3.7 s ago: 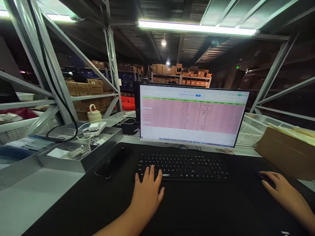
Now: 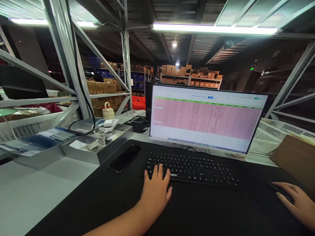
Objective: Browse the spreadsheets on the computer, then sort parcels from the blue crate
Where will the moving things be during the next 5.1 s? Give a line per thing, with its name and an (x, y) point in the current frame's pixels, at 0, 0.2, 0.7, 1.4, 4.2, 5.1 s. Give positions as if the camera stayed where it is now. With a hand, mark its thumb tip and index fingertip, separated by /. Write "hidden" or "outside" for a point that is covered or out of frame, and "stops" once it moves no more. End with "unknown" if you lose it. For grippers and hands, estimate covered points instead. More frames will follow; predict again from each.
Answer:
right hand: (278, 192)/(271, 185) (279, 190)/(272, 184) (281, 190)/(277, 184) (282, 191)/(278, 185) (277, 191)/(275, 183) (284, 192)/(281, 185)

